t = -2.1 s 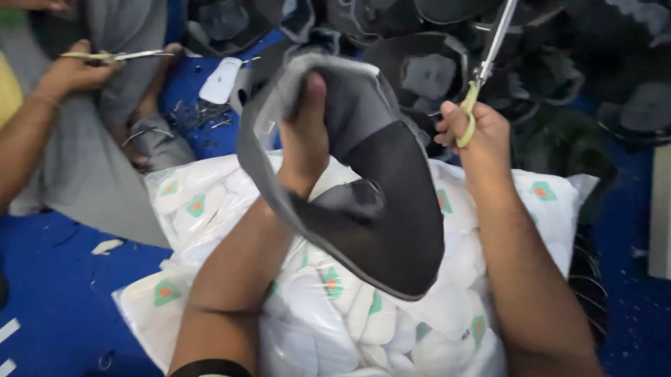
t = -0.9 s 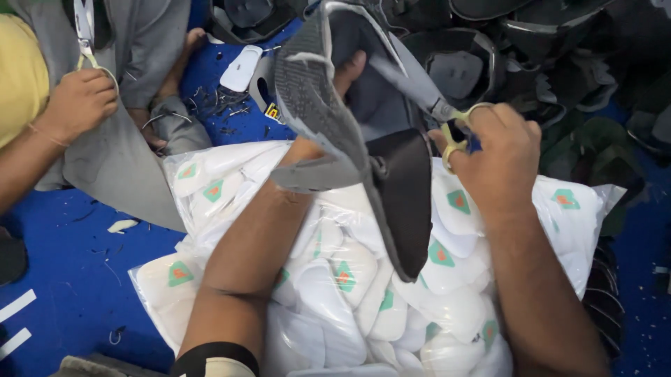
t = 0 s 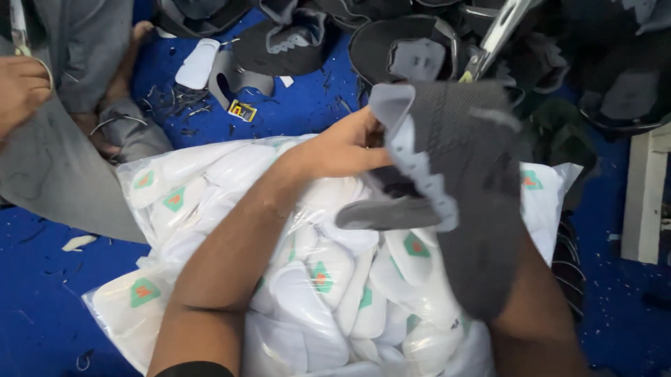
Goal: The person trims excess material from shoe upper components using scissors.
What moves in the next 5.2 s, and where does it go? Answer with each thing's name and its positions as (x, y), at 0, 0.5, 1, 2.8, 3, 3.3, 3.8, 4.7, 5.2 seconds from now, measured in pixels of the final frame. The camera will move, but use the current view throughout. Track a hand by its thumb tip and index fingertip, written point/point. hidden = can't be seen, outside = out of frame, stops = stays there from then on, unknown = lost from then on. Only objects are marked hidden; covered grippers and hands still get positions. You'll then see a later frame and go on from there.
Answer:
yellow-handled scissors: (482, 58) (519, 32) (478, 50) (547, 93) (584, 105) (583, 96) (518, 80) (454, 115) (486, 100)
black shoe upper with grey trim: (456, 178) (474, 147) (460, 158) (441, 225) (426, 37) hidden hidden hidden hidden
left hand: (398, 157)/(414, 118) (408, 189)/(421, 140) (383, 184)/(418, 169) (426, 192)/(448, 187) (351, 81)/(363, 60) (392, 90)/(387, 75) (413, 134)/(409, 115) (428, 168)/(419, 146) (455, 162)/(447, 136)
right hand: (454, 108)/(442, 103) (465, 119)/(466, 106) (440, 116)/(442, 97) (593, 79)/(557, 86) (581, 94)/(545, 76) (587, 83)/(546, 97) (491, 93)/(477, 104) (438, 149)/(458, 149) (465, 130)/(481, 139)

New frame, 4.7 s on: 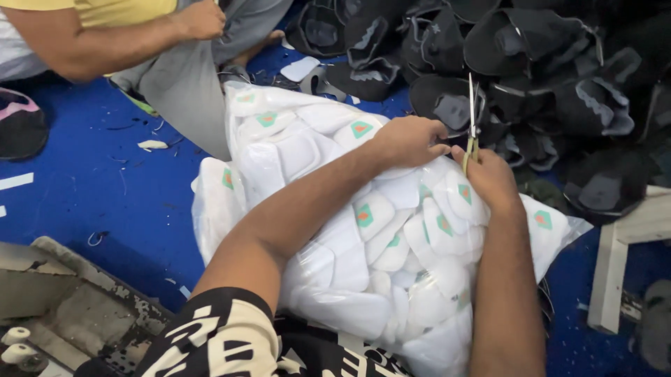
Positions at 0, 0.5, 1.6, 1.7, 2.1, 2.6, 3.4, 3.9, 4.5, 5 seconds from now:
yellow-handled scissors: (473, 131) (497, 134) (569, 117) (605, 92) (577, 35) (488, 99) (535, 79) (507, 141) (496, 121) (497, 115)
black shoe upper with grey trim: (529, 44) (529, 44) (529, 44) (529, 44) (531, 28) (463, 82) (448, 55) (442, 52) (445, 52) (452, 45)
left hand: (445, 153)/(442, 140) (466, 155)/(465, 140) (458, 149)/(463, 134) (457, 147)/(462, 132) (458, 141)/(462, 124) (438, 71)/(453, 84) (418, 65)/(399, 41) (413, 61)/(403, 42) (416, 66)/(409, 44) (425, 74)/(425, 40)
right hand: (454, 149)/(467, 164) (477, 149)/(486, 166) (523, 127)/(541, 121) (558, 104)/(589, 87) (542, 69)/(572, 53) (466, 135)/(483, 117) (494, 100)/(493, 103) (505, 151)/(501, 172) (485, 136)/(486, 150) (492, 125)/(482, 146)

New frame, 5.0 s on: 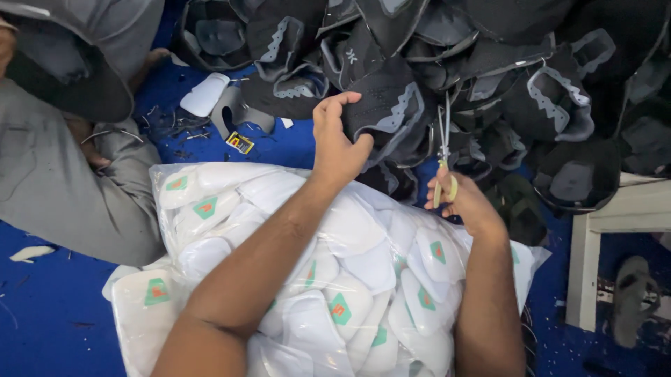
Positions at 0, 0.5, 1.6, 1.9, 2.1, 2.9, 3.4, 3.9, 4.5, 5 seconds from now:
yellow-handled scissors: (443, 155) (438, 155) (441, 148) (460, 143) (455, 144) (458, 138) (444, 140) (419, 155) (422, 153) (454, 142)
black shoe upper with grey trim: (388, 113) (370, 106) (373, 131) (352, 139) (363, 140) (352, 106) (390, 131) (381, 123) (381, 124) (373, 140)
left hand: (362, 135)/(355, 98) (346, 135)/(353, 95) (390, 159)/(379, 98) (405, 170)/(405, 119) (410, 188)/(428, 151) (335, 116)/(355, 69) (353, 150)/(392, 105) (363, 151)/(403, 134) (364, 149)/(402, 130) (381, 161)/(418, 146)
right hand: (441, 170)/(433, 186) (432, 175)/(432, 182) (436, 168)/(438, 175) (448, 169)/(448, 172) (448, 167)/(445, 177) (447, 169)/(435, 168) (435, 166)/(425, 173) (416, 187)/(422, 190) (414, 180)/(421, 187) (444, 170)/(451, 178)

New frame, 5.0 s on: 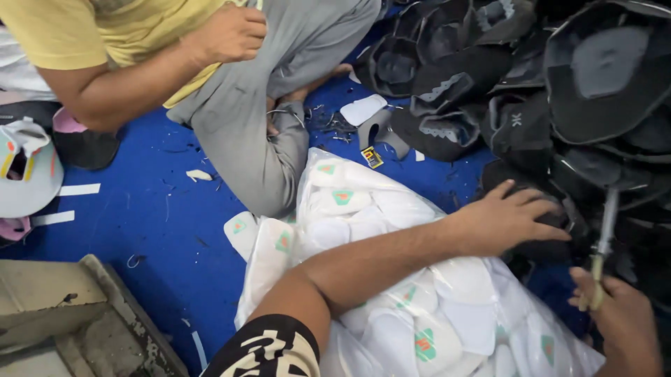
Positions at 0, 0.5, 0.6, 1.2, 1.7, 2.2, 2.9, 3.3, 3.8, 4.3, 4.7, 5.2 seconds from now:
yellow-handled scissors: (602, 249) outside outside outside outside (593, 217) (602, 218) (598, 219) (593, 221) (590, 225) (629, 234) outside
black shoe upper with grey trim: (529, 209) (584, 279) (537, 285) (587, 238) (539, 172) (539, 165) (541, 173) (556, 187) (543, 180) (550, 185) (536, 167) (519, 156)
left hand: (518, 232)/(569, 235) (564, 220)/(578, 179) (566, 234)/(583, 199) (535, 170)/(568, 196) (522, 143)/(527, 140) (511, 137)/(513, 139) (517, 145)/(520, 145) (534, 164)/(531, 172) (523, 157)/(523, 162) (535, 166)/(533, 167) (523, 153)/(527, 141) (498, 140)/(506, 128)
right hand: (576, 273)/(580, 286) outside/(654, 288) outside/(634, 268) (655, 265)/outside (611, 247)/(637, 246) (601, 258)/(624, 235) (602, 255)/(628, 235) (605, 255)/(629, 235) (600, 257)/(620, 233) (604, 258)/(616, 241) (583, 244)/(610, 246) (589, 234)/(608, 244)

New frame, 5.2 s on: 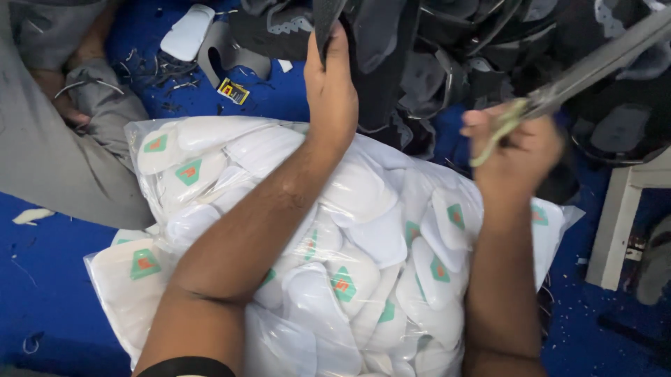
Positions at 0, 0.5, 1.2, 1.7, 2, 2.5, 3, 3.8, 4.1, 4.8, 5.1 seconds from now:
yellow-handled scissors: (540, 101) (474, 81) (464, 87) (450, 101) (532, 84) (568, 85) (470, 89) (471, 89) (463, 96) (496, 87) (451, 98)
black shoe upper with grey trim: (367, 44) (358, 44) (413, 70) (404, 64) (390, 56) (452, 83) (365, 44) (369, 48) (370, 55) (363, 47) (362, 39)
left hand: (334, 33)/(340, 11) (309, 17)/(322, 9) (373, 39)/(383, 40) (361, 37)/(371, 34) (331, 28)/(339, 7) (429, 90)/(426, 48) (346, 24)/(343, 16) (351, 32)/(343, 21) (349, 26)/(342, 20) (343, 25)/(337, 22) (344, 33)/(334, 21)
right hand: (460, 112)/(481, 113) (465, 126)/(476, 121) (479, 124)/(490, 96) (449, 129)/(482, 117) (476, 121)/(493, 115) (489, 121)/(507, 85) (465, 117)/(494, 102) (467, 115)/(493, 101) (470, 119)/(489, 103) (463, 118)/(494, 120) (443, 129)/(479, 111)

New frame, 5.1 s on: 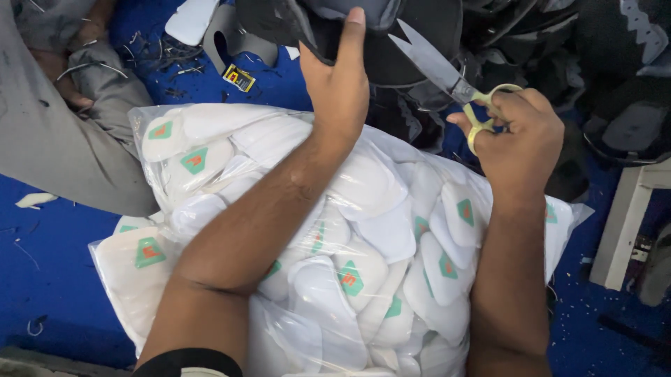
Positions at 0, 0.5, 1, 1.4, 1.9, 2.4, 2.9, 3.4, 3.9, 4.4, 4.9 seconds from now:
yellow-handled scissors: (462, 91) (458, 88) (460, 86) (449, 89) (531, 91) (594, 73) (637, 105) (475, 120) (588, 76) (546, 62) (451, 85)
black shoe upper with grey trim: (372, 26) (380, 24) (387, 26) (388, 29) (453, 55) (438, 64) (524, 76) (414, 45) (471, 60) (424, 45) (353, 9)
left hand: (354, 19)/(343, 6) (362, 27)/(349, 10) (372, 30)/(361, 15) (380, 36)/(362, 17) (411, 67)/(402, 33) (407, 63)/(413, 35) (439, 91)/(405, 23) (353, 36)/(441, 35) (420, 103)/(435, 75) (384, 19)/(402, 3) (320, 0)/outside
right hand: (453, 123)/(492, 105) (457, 119)/(492, 98) (452, 119)/(489, 100) (431, 123)/(464, 115) (451, 110)/(496, 89) (526, 89)/(549, 90) (532, 106)/(589, 71) (441, 188)/(449, 122) (511, 93)/(533, 78) (484, 97)/(510, 89) (469, 123)/(481, 97)

